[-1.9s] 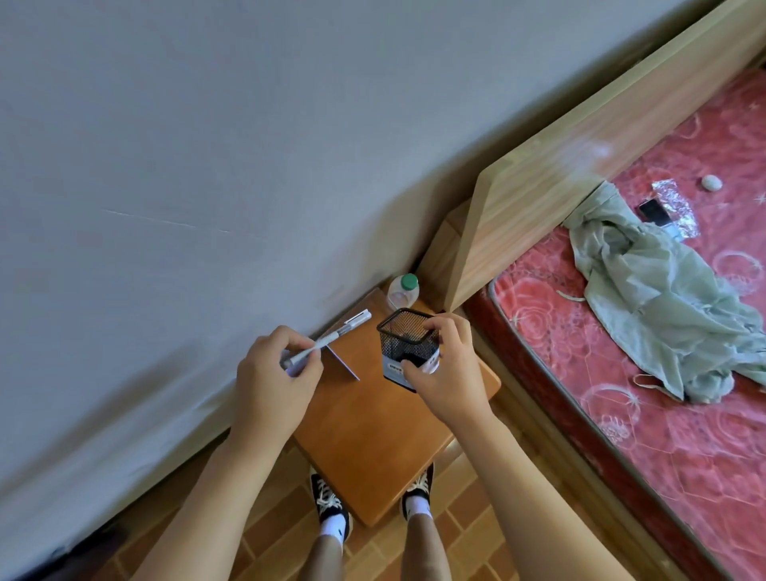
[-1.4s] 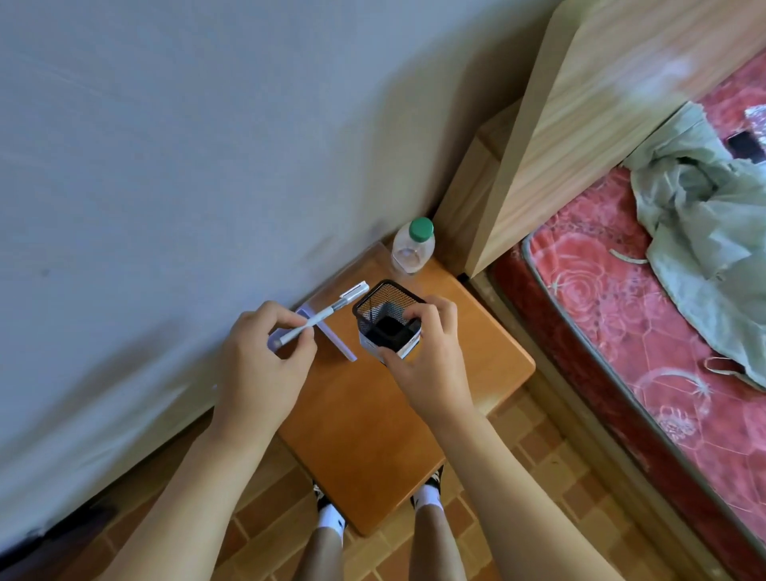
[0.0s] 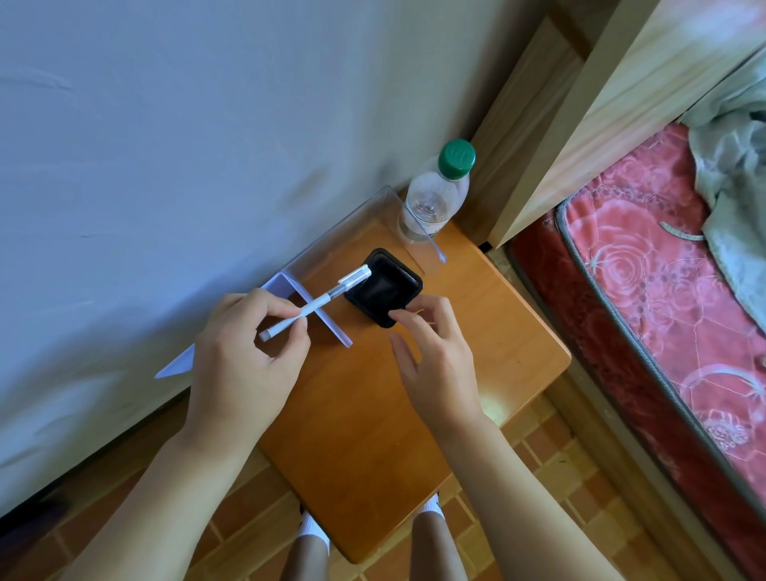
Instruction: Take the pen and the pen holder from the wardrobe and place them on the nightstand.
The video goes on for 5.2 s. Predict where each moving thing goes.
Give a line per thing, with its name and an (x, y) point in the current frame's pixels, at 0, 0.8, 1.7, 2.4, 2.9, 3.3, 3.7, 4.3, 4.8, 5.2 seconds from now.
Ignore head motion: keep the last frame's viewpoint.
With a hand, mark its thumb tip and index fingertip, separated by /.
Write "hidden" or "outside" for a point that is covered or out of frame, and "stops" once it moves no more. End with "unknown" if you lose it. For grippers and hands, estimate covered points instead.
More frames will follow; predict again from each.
white pen: (316, 303) (310, 289) (307, 286) (368, 283) (414, 264) (389, 254) (383, 250) (382, 248) (400, 248) (400, 248)
black mesh pen holder: (382, 287) (386, 253) (385, 240) stops
left hand: (296, 323)/(290, 318) (289, 306)/(283, 300) (287, 304)/(279, 299) (332, 293)/(335, 289) (346, 271)/(354, 261) (340, 275)/(344, 267) (330, 285)/(334, 276) (322, 286)/(326, 276) (330, 279)/(335, 268) (401, 342)/(395, 281)
right hand: (398, 334)/(396, 314) (387, 290)/(387, 284) (382, 278)/(385, 270) (436, 268)/(429, 251) (487, 266)/(478, 257) (432, 257)/(424, 246) (418, 246)/(409, 240) (418, 246)/(408, 235) (457, 254)/(457, 233) (612, 269)/(610, 206)

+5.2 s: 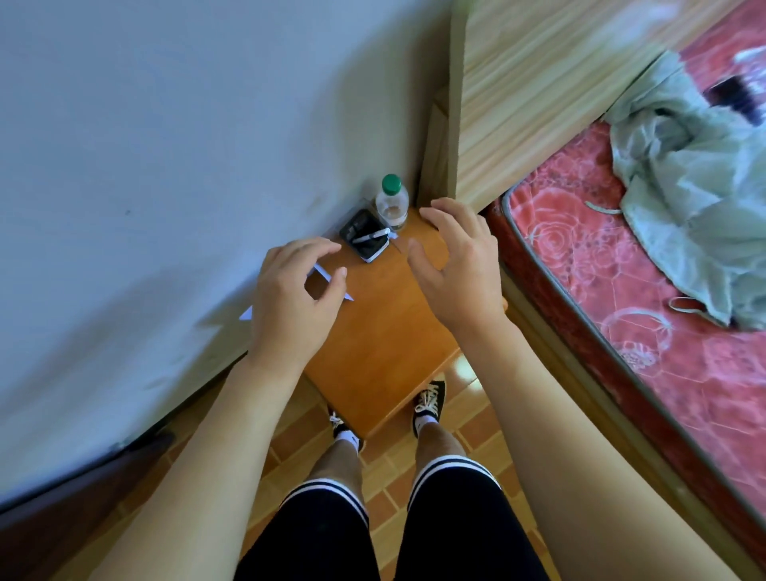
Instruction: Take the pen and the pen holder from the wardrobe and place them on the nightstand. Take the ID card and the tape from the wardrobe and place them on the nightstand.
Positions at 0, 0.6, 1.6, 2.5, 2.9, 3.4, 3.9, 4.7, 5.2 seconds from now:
left hand: (338, 270)/(335, 248) (371, 212)/(365, 147) unknown
right hand: (415, 239)/(421, 213) (579, 233)/(663, 143) unknown

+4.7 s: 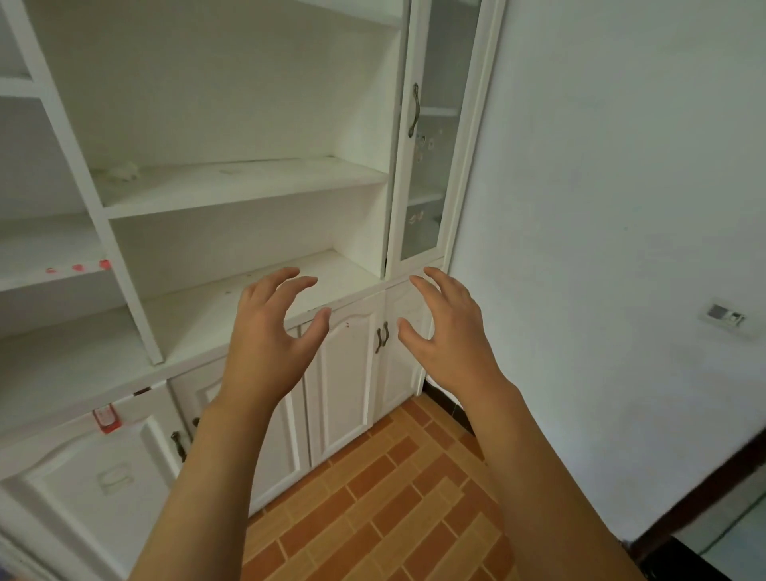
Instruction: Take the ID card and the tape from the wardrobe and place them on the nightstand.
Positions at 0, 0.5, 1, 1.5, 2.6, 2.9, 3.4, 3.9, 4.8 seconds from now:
white glass-paned wardrobe door: (436, 126) (436, 126) (436, 126) (436, 126) (416, 74) (428, 70) (434, 69) (428, 71) (473, 75)
left hand: (326, 310)/(315, 280) (396, 225)/(387, 202) (419, 190)/(413, 165) (409, 156)/(401, 138) (405, 151)/(399, 133) (405, 153)/(398, 133) (406, 154)/(399, 132) (408, 166)/(404, 137) (464, 162)/(467, 134)
right hand: (398, 315)/(411, 275) (441, 229)/(452, 197) (453, 187)/(460, 160) (425, 156)/(433, 129) (409, 118)/(419, 93) (411, 116)/(418, 90) (412, 116)/(417, 92) (425, 119)/(431, 94) (483, 128)/(491, 104)

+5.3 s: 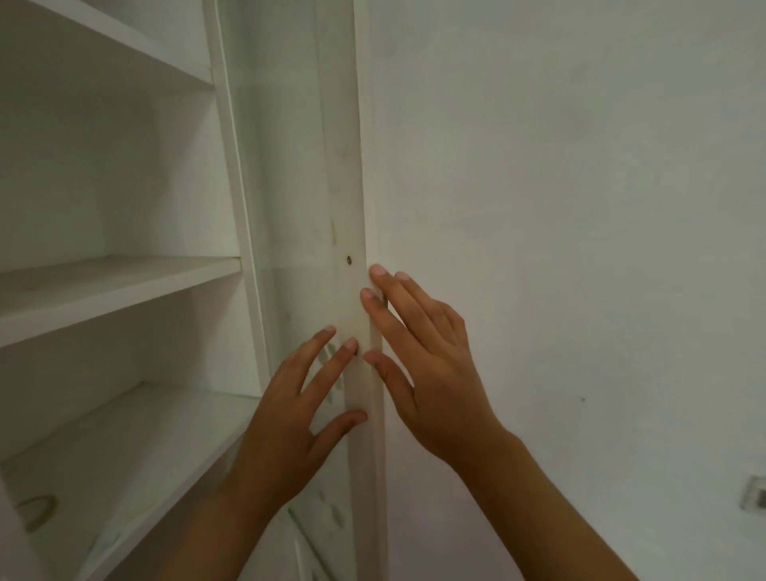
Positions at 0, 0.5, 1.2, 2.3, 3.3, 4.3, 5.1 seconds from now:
white glass-paned wardrobe door: (305, 246) (339, 242) (343, 237) (342, 236) (326, 436) stops
left hand: (363, 407)/(345, 336) (421, 388)/(398, 323) (428, 366)/(411, 318) (405, 385)/(388, 332) outside/(159, 541) outside outside
right hand: (374, 342)/(375, 288) (430, 320)/(437, 271) (435, 308)/(437, 269) (442, 320)/(444, 276) (170, 485)/(157, 428) outside/(158, 572) outside

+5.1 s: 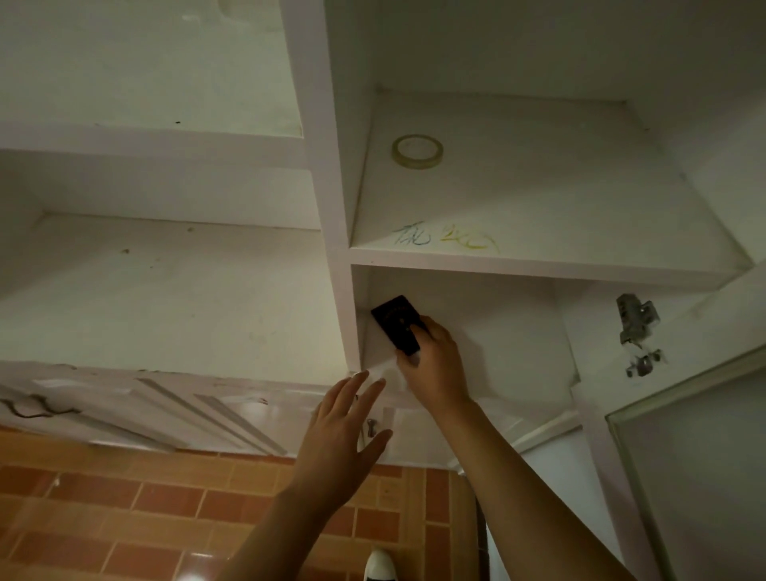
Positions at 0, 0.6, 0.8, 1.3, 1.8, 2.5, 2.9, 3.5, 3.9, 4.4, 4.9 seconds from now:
dark ID card with gold lettering: (401, 323) (420, 374) (423, 380) (422, 381) (416, 392) (407, 362) (372, 338) (347, 342) (356, 319) (357, 310) (359, 306)
roll of clear tape: (416, 151) (416, 151) (416, 151) (416, 151) (416, 151) (416, 151) (416, 151) (414, 154) (426, 186) (428, 191) (427, 195)
left hand: (393, 430)/(381, 376) (424, 427)/(407, 378) (429, 425)/(409, 372) (435, 423)/(413, 371) (431, 435)/(408, 389) (432, 422)/(398, 361) (400, 404)/(359, 342) (388, 413)/(333, 351) (397, 394)/(346, 332) (391, 378)/(346, 325) (388, 372)/(346, 320)
right hand: (398, 350)/(407, 325) (412, 413)/(428, 369) (419, 418)/(433, 374) (442, 414)/(435, 383) (451, 421)/(437, 388) (457, 348)/(440, 311) (426, 259)/(414, 213) (393, 194)/(404, 167) (408, 221)/(421, 191) (407, 214)/(427, 199) (413, 207)/(429, 180)

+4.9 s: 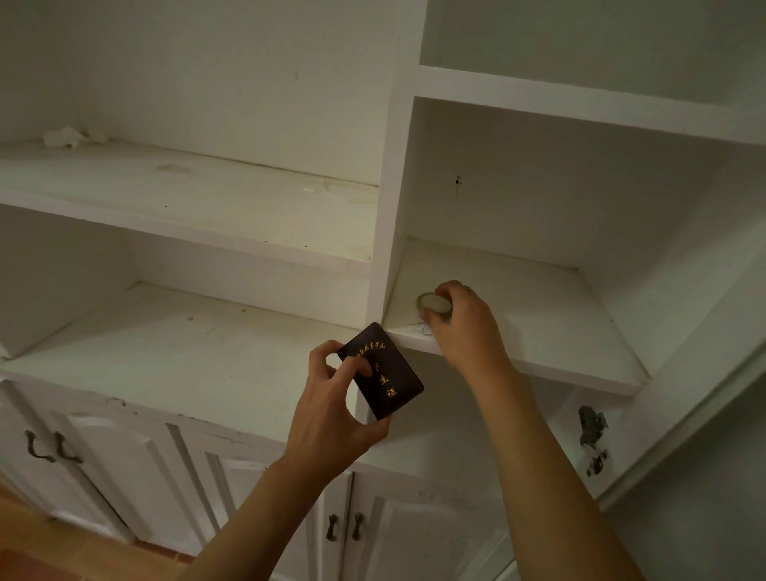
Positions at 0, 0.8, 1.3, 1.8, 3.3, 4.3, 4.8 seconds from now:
dark ID card with gold lettering: (381, 370) (276, 408) outside hidden hidden hidden hidden
roll of clear tape: (434, 305) (368, 364) outside outside hidden hidden hidden
left hand: (394, 424)/(371, 377) (297, 475)/(262, 417) outside unknown
right hand: (425, 311)/(437, 296) (350, 382)/(365, 348) outside outside unknown

